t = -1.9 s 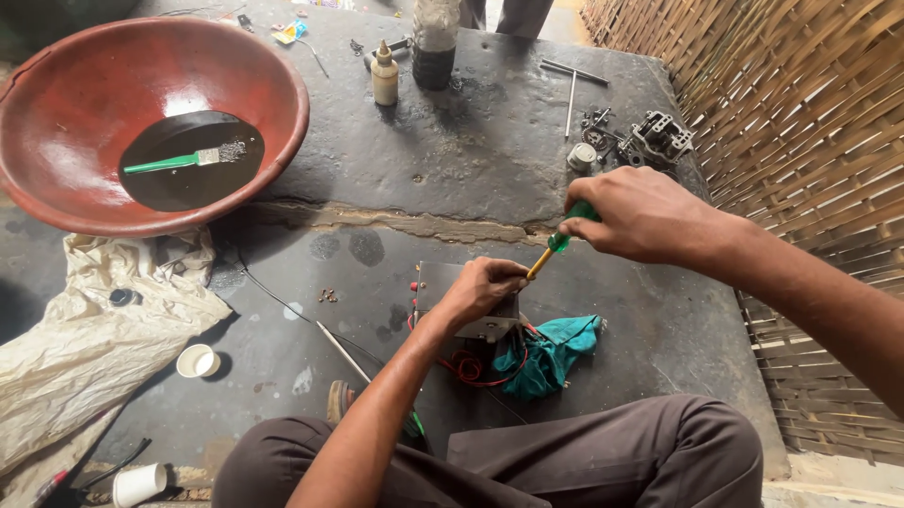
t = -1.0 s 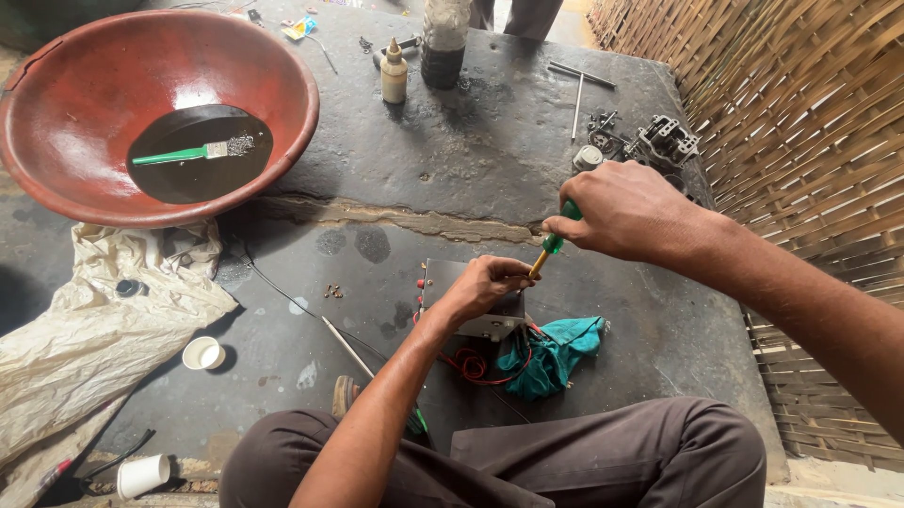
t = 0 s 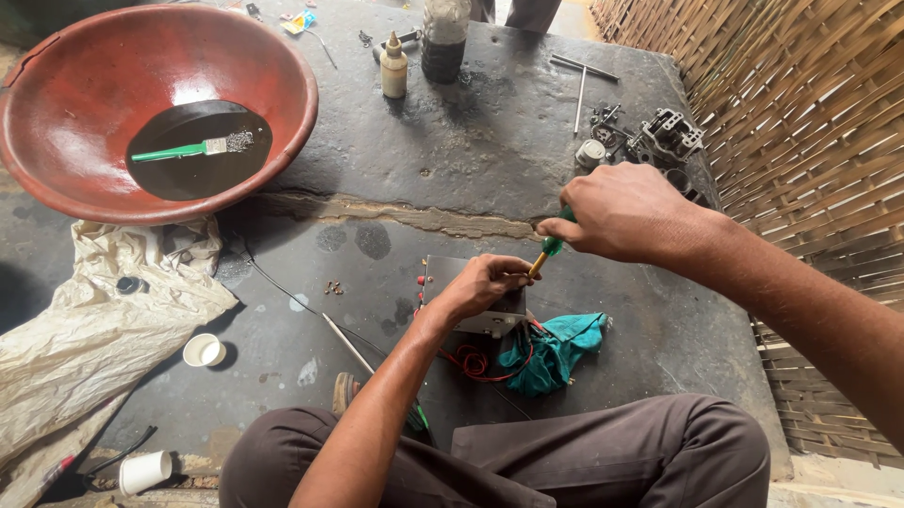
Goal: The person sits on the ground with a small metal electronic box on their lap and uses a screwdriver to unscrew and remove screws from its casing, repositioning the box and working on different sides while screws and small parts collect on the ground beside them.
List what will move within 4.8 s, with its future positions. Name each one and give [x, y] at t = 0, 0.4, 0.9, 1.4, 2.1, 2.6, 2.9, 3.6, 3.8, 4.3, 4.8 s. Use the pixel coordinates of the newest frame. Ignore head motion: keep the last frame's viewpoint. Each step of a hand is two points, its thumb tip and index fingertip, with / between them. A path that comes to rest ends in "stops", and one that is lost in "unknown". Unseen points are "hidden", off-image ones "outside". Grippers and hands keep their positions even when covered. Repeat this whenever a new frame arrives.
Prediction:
left hand: [528, 281]/[537, 274] [529, 282]/[534, 275] [529, 283]/[532, 276] [528, 286]/[529, 279] [529, 286]/[529, 278] [513, 285]/[528, 275] [514, 283]/[525, 276] [520, 291]/[521, 284] stops
right hand: [546, 232]/[589, 226] [554, 246]/[587, 235] [555, 238]/[583, 231] [561, 256]/[555, 244] [561, 251]/[568, 238] [565, 247]/[564, 213] [554, 242]/[564, 218] [560, 255]/[571, 223] [563, 252]/[565, 218] [558, 256]/[567, 225] [559, 248]/[579, 223]

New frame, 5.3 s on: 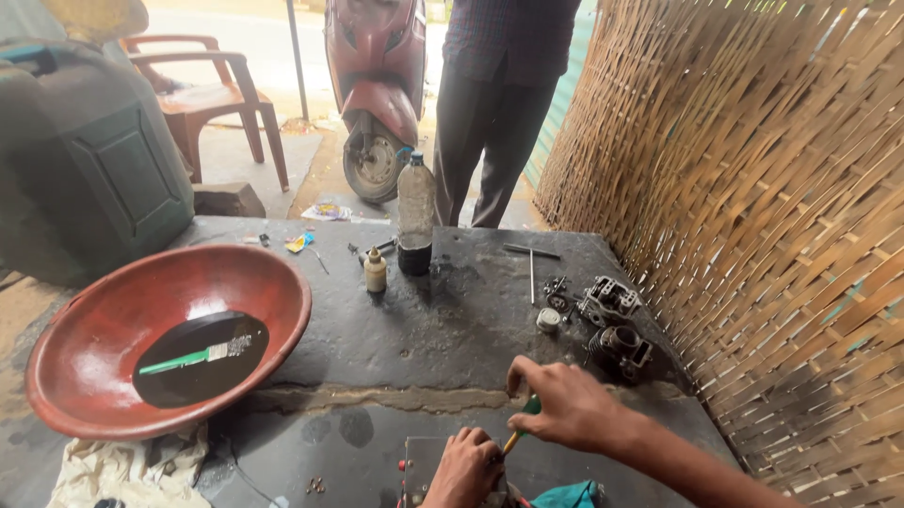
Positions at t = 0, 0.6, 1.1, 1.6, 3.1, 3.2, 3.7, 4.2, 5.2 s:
green-handled screwdriver with yellow shaft: [523, 423] [537, 449] [566, 440] [560, 444] [473, 419] [457, 417] [413, 405] [410, 406] [417, 399]
left hand: [500, 470]/[498, 460] [500, 461]/[498, 452] [459, 405]/[446, 412] [336, 455]/[334, 456] [419, 435]/[400, 419] [414, 438]/[410, 418] [413, 447]/[418, 441] [413, 449]/[417, 444] [404, 452]/[415, 440]
right hand: [512, 425]/[518, 395] [564, 456]/[562, 450] [566, 455]/[560, 444] [561, 463]/[553, 451] [491, 431]/[481, 408] [473, 426]/[460, 405] [409, 395]/[413, 372] [399, 391]/[410, 378] [424, 383]/[427, 376]

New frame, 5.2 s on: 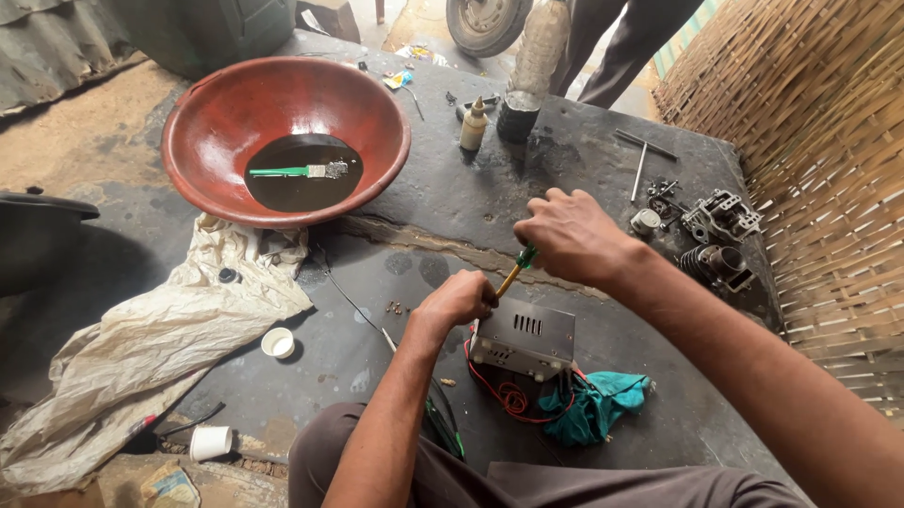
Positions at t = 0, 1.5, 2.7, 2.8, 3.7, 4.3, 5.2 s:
right hand: [534, 249]/[537, 244] [516, 268]/[516, 257] [511, 275]/[553, 269] [519, 272]/[532, 264] [518, 266]/[516, 259] [526, 271]/[551, 265] [518, 271]/[554, 269]

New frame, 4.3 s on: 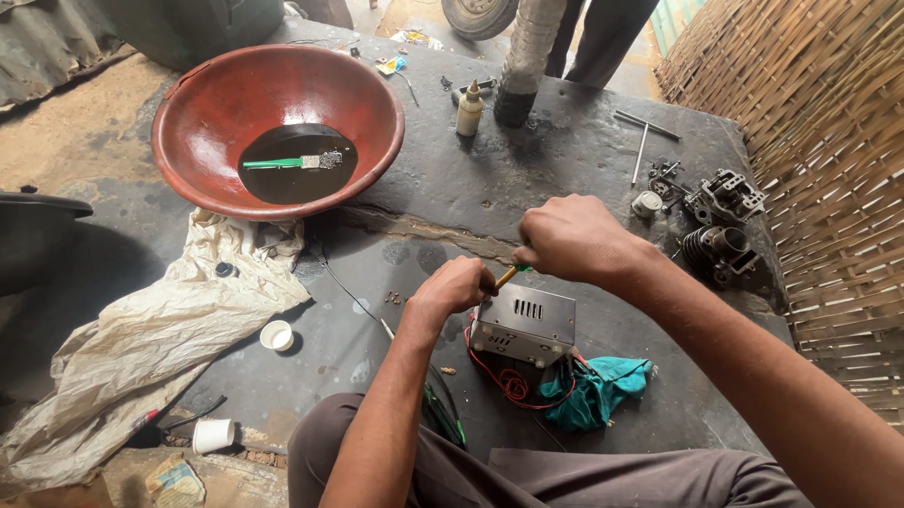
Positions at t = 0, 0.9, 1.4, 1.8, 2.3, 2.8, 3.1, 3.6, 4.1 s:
right hand: [521, 259]/[547, 251] [513, 259]/[550, 256] [497, 249]/[531, 249] [505, 242]/[534, 241] [495, 257]/[511, 249] [510, 251]/[520, 255] [525, 251]/[540, 252] [508, 254]/[511, 236] [505, 254]/[530, 236]

